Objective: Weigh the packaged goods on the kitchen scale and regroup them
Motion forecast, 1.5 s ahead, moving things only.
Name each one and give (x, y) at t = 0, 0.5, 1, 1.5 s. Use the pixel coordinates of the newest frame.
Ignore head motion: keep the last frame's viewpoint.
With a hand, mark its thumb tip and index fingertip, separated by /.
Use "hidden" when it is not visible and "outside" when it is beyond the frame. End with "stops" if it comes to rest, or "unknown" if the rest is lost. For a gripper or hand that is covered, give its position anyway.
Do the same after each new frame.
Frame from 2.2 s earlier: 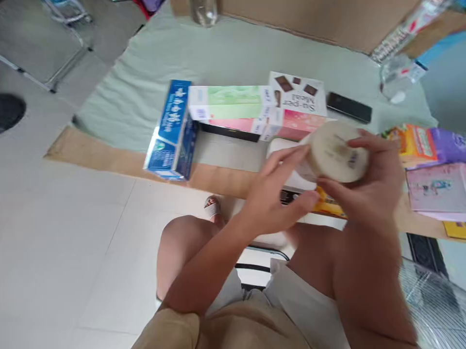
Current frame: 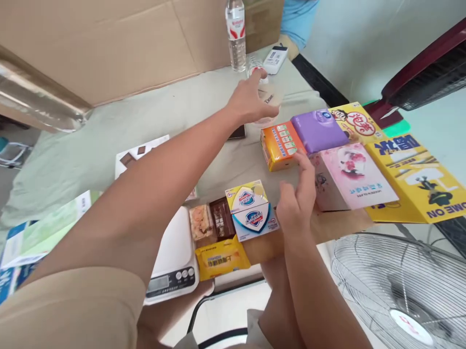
round cream Dove jar: (267, 103) (277, 113) (272, 121) (272, 121)
left hand: (269, 118)/(268, 84) (285, 113)/(282, 104) (128, 152)/(131, 171) (120, 260)/(127, 246)
right hand: (284, 185)/(292, 155) (282, 182)/(285, 155) (242, 214)/(234, 190) (183, 211)/(177, 194)

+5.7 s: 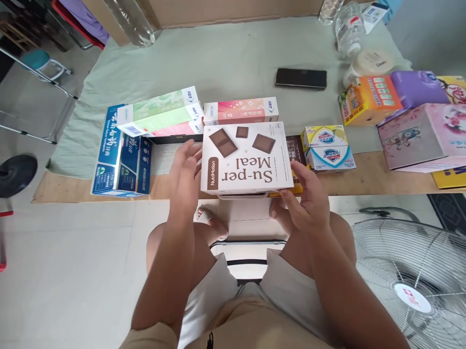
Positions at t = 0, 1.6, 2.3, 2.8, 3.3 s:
white Su-per Meal box: (246, 157) (413, 184) (379, 73) (400, 112) (395, 113)
right hand: (279, 189)/(288, 163) outside/(453, 192) (409, 98)/(397, 81) (419, 149)/(411, 129) (386, 153)/(391, 131)

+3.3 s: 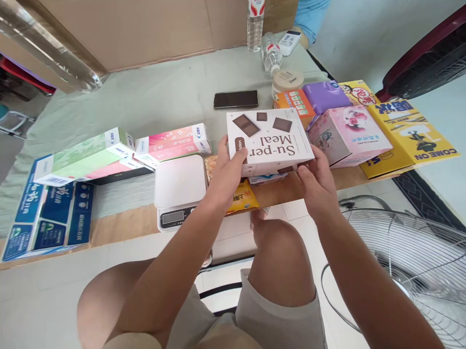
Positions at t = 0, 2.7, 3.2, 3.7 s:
white Su-per Meal box: (268, 141) hidden (413, 99) (443, 90)
left hand: (243, 148)/(234, 128) (296, 109)/(294, 96) (361, 129)/(367, 110) (195, 197)/(199, 204)

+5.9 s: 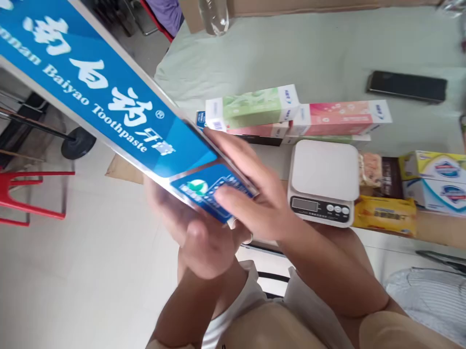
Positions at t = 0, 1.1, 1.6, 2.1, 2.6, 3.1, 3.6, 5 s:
blue Yunnan Baiyao toothpaste box: (109, 97) (333, 165) (332, 165) (323, 166) outside outside outside outside
left hand: (192, 223)/(170, 156) (293, 151)/(272, 158) (272, 147)/(264, 153) (287, 146)/(275, 155) outside outside outside outside
right hand: (214, 187)/(193, 133) (421, 152)/(388, 158) (459, 171)/(421, 161) (369, 184)/(375, 160) outside outside outside outside

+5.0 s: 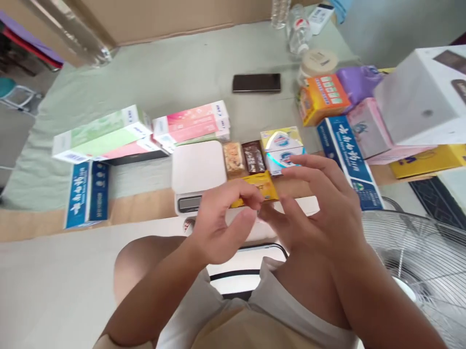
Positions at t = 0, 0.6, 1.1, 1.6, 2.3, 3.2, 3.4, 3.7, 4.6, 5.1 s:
blue Yunnan Baiyao toothpaste box: (86, 194) (86, 194) (25, 204) (140, 200) (197, 168) (178, 175) (189, 158) (385, 173) (371, 163) (367, 152)
left hand: (259, 204)/(263, 211) (31, 208)/(36, 206) outside/(17, 224) (45, 199)/(59, 187) (134, 170)/(139, 165) (118, 167)/(122, 163) (124, 192)/(136, 150) (336, 241)/(325, 200) (368, 247)/(354, 197) (358, 244)/(351, 192)
right hand: (284, 191)/(276, 174) (95, 226)/(103, 206) (46, 234)/(20, 206) (185, 179)/(175, 163) (244, 149)/(242, 137) (226, 188)/(212, 167) (260, 199)/(248, 178) (386, 208)/(412, 184) (354, 218)/(408, 195) (351, 204)/(415, 182)

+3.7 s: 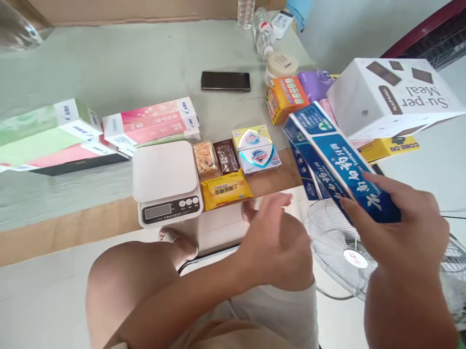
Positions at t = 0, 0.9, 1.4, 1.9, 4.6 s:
blue Yunnan Baiyao toothpaste box: (339, 167) (329, 158) (325, 148) stops
pink floral toothpaste box: (150, 122) (150, 122) (150, 122) (150, 122) (139, 183)
left hand: (304, 233)/(293, 195) (331, 233)/(318, 189) (324, 231)/(316, 185) (325, 228)/(316, 185) unknown
right hand: (341, 197)/(358, 174) (319, 208)/(357, 184) (316, 196)/(361, 172) (318, 191)/(355, 171) (179, 158)/(176, 139)

